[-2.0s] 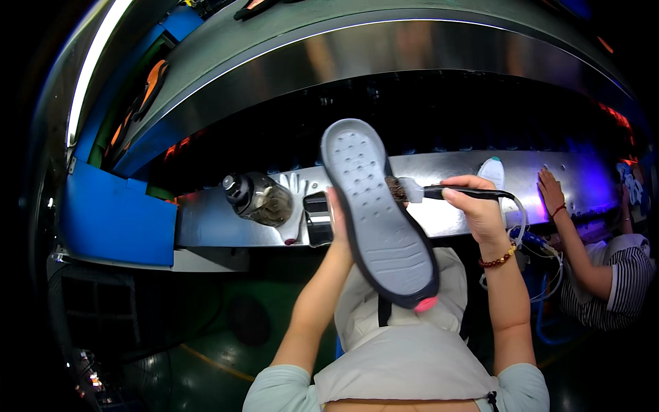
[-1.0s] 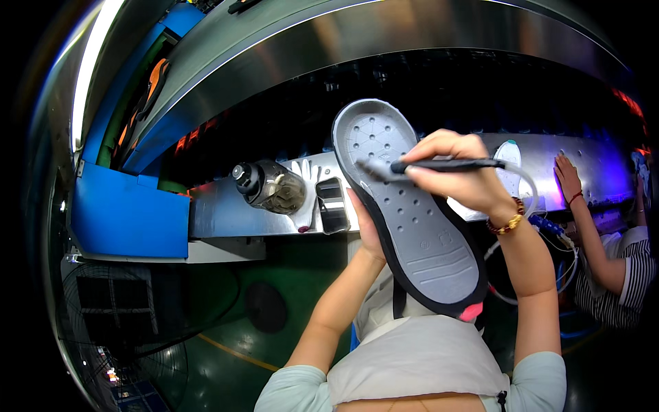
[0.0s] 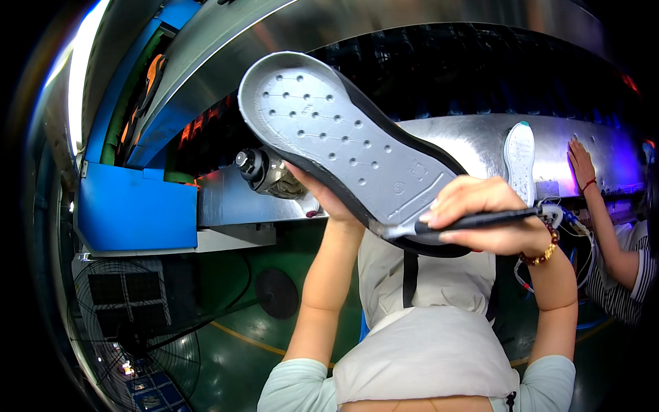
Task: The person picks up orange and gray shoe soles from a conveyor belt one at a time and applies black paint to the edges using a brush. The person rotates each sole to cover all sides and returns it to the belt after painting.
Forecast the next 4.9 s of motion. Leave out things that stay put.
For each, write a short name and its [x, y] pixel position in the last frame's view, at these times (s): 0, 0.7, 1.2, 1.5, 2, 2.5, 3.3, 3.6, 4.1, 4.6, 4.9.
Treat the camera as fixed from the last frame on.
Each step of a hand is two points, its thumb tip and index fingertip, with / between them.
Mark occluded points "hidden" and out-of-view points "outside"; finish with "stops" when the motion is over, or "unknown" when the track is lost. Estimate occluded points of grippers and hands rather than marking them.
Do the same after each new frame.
gray shoe sole with red tip: [355, 157] [345, 143] [361, 117] [355, 117] [384, 117] [407, 121] [444, 220] [441, 216] [368, 181] [457, 186] [449, 184]
black-handled brush with tube: [455, 222] [487, 228] [453, 244] [450, 250] [449, 254] [462, 272] [490, 241] [501, 227] [517, 230] [503, 157] [492, 160]
left hand: [284, 165]/[328, 119] [258, 136]/[301, 92] [299, 209]/[337, 154] [285, 200]/[320, 146] [295, 211]/[332, 156] [313, 172]/[356, 134] [400, 205]/[427, 208] [380, 208]/[408, 209] [327, 179]/[374, 166] [429, 165]/[462, 178] [413, 166]/[453, 173]
right hand: [453, 234]/[441, 220] [492, 239]/[482, 225] [453, 258]/[447, 240] [449, 260]/[442, 247] [454, 265]/[448, 247] [463, 278]/[453, 267] [483, 254]/[470, 248] [498, 242]/[485, 236] [524, 247]/[514, 224] [502, 158]/[498, 148] [486, 160]/[484, 150]

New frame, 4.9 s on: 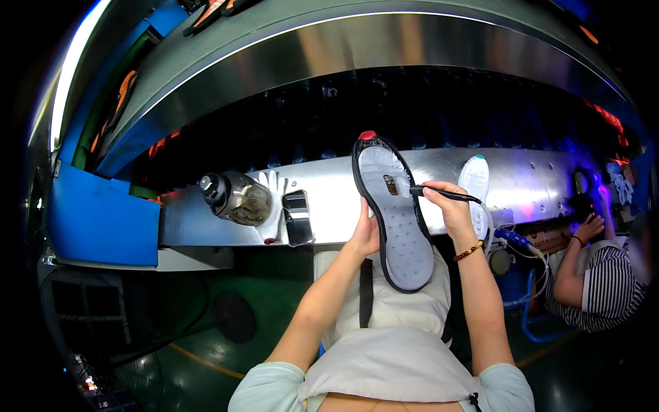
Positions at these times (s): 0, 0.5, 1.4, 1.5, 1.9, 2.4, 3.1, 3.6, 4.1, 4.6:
gray shoe sole with red tip: [394, 213] [374, 204] [356, 212] [352, 212] [315, 191] [284, 196] [332, 171] [365, 242] [358, 260] [356, 257]
black-handled brush with tube: [432, 192] [398, 161] [394, 230] [397, 227] [405, 230] [418, 255] [404, 282] [412, 274] [433, 262] [467, 244]
left hand: [360, 197]/[398, 204] [325, 198]/[377, 182] [306, 206]/[357, 181] [299, 206]/[352, 181] [265, 205]/[330, 154] [228, 209]/[295, 140] [284, 217]/[319, 193] [349, 216]/[372, 224] [338, 230]/[359, 237] [284, 257]/[315, 255]
right hand: [427, 191]/[426, 183] [391, 164]/[387, 152] [383, 243]/[372, 227] [391, 236]/[382, 224] [397, 253]/[389, 238] [412, 272]/[405, 259] [410, 290]/[399, 277] [422, 284]/[405, 282] [441, 273]/[426, 271] [464, 257]/[455, 249]

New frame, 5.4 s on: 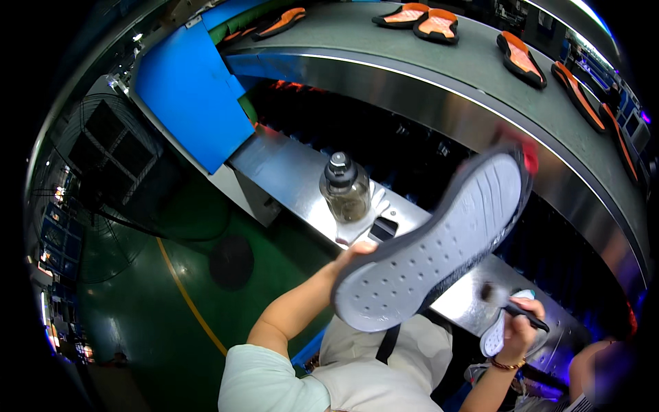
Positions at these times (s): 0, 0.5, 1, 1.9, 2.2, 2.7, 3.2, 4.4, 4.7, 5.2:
gray shoe sole with red tip: [438, 245] [316, 20] [325, 14] [325, 14] [325, 14] [325, 14] [325, 14] [325, 14] [325, 14] hidden
black-handled brush with tube: [515, 309] [519, 298] [507, 302] [508, 323] [516, 325] [530, 325] [503, 302] [507, 316] [517, 308] [500, 346]
orange shoe sole with black rim: [402, 15] [402, 15] [406, 16] [583, 110] [579, 154] [445, 259] [447, 264] [466, 291] [471, 278] [466, 246]
left hand: [373, 231]/[404, 239] [339, 16]/[347, 20] [392, 34]/[391, 25] [546, 113]/[549, 101] [504, 102]/[504, 87] [418, 288]/[438, 272] [422, 234]/[458, 235] [439, 249]/[475, 255] [425, 231]/[473, 237] [411, 207]/[458, 194]
right hand: [518, 316]/[520, 301] [523, 303]/[524, 293] [509, 306]/[512, 299] [510, 324]/[512, 317] [518, 327]/[520, 321] [532, 331]/[536, 322] [506, 306]/[509, 294] [498, 311]/[501, 300] [498, 316]/[501, 306] [491, 348]/[497, 336]

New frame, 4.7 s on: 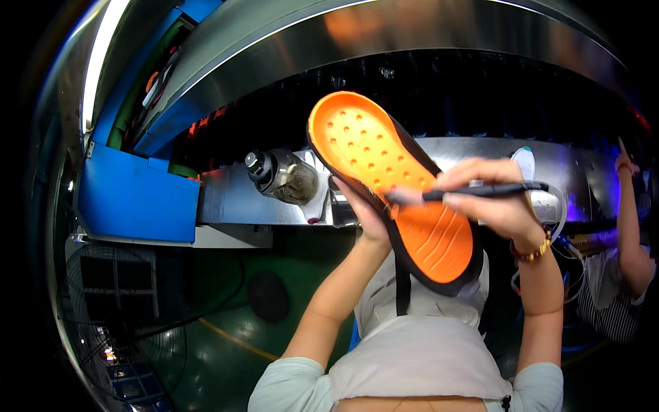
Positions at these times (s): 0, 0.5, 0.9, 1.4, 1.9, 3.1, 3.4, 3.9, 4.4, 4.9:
black-handled brush with tube: [465, 192] [473, 247] [478, 222] [446, 244] [451, 248] [497, 245] [470, 187] [452, 258] [462, 195] [476, 248]
orange shoe sole with black rim: [396, 191] [352, 167] [361, 147] [377, 133] [389, 130] [422, 216] [412, 190] [393, 185] [408, 193] [352, 165]
left hand: [328, 178]/[377, 148] [284, 173]/[332, 123] [275, 146]/[329, 100] [325, 194]/[357, 157] [322, 173]/[358, 141] [347, 192]/[378, 195] [362, 167]/[413, 157] [343, 173]/[397, 156] [342, 171]/[399, 147] [283, 174]/[333, 121]
right hand: [446, 214]/[439, 202] [465, 256]/[459, 239] [482, 233]/[477, 218] [442, 261]/[439, 246] [445, 266]/[438, 258] [487, 262]/[478, 250] [463, 196]/[458, 181] [442, 255]/[435, 246] [447, 220]/[441, 207] [460, 252]/[455, 238]

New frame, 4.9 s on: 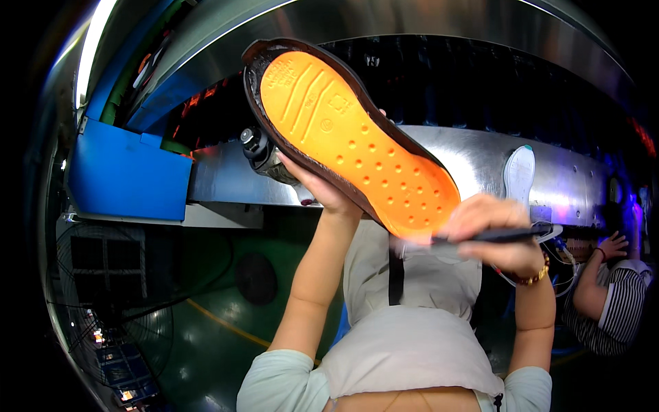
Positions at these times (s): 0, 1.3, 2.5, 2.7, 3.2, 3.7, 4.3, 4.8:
black-handled brush with tube: [474, 237] [468, 261] [509, 222] [519, 208] [476, 173] [522, 170] [528, 173] [551, 178]
orange shoe sole with black rim: [352, 144] [434, 186] [409, 204] [407, 201] [393, 181] [140, 65] stops
orange shoe sole with black rim: outside outside outside outside outside outside outside [408, 33]
left hand: [280, 150]/[335, 99] [400, 179]/[425, 182] [344, 202]/[372, 207] [340, 207]/[373, 205] [343, 199]/[377, 184] [197, 12]/[221, 2] outside [390, 128]/[379, 74]
right hand: [458, 240]/[453, 224] [459, 271]/[448, 262] [502, 233]/[495, 220] [508, 222]/[502, 208] [482, 176]/[479, 161] [525, 169]/[523, 159] [537, 177]/[533, 167] [553, 184]/[552, 170]

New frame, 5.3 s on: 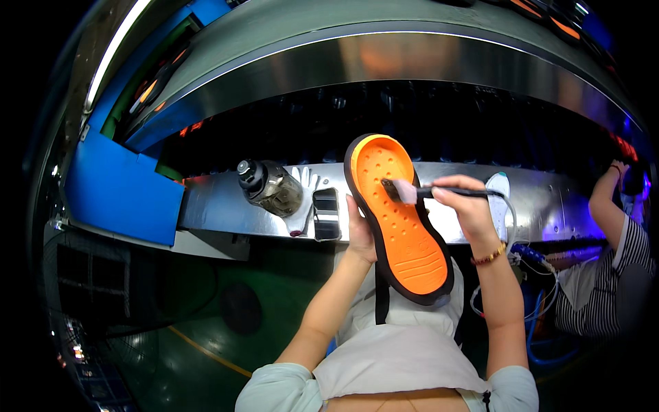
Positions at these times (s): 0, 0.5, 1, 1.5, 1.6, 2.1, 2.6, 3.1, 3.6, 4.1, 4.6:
black-handled brush with tube: [438, 192] [412, 232] [424, 232] [433, 213] [440, 238] [447, 253] [460, 243] [431, 255] [434, 240] [442, 249] [469, 256]
orange shoe sole with black rim: [398, 218] [381, 206] [393, 220] [380, 202] [366, 199] [352, 183] [353, 173] [380, 152] [389, 156] [419, 189] [410, 244]
left hand: [350, 198]/[396, 186] [334, 191]/[375, 175] [334, 194]/[377, 170] [308, 197]/[344, 165] [298, 196]/[335, 162] [274, 176]/[320, 142] [270, 141]/[322, 114] [317, 208]/[354, 178] [312, 198]/[351, 171] [359, 177]/[396, 177] [375, 219]/[396, 226]
right hand: [436, 194]/[434, 182] [403, 231]/[402, 227] [408, 238]/[403, 227] [420, 228]/[414, 217] [423, 247]/[417, 236] [439, 262]/[433, 250] [459, 262]/[453, 249] [428, 269]/[428, 255] [432, 263]/[425, 246] [436, 273]/[427, 261] [455, 265]/[445, 257]

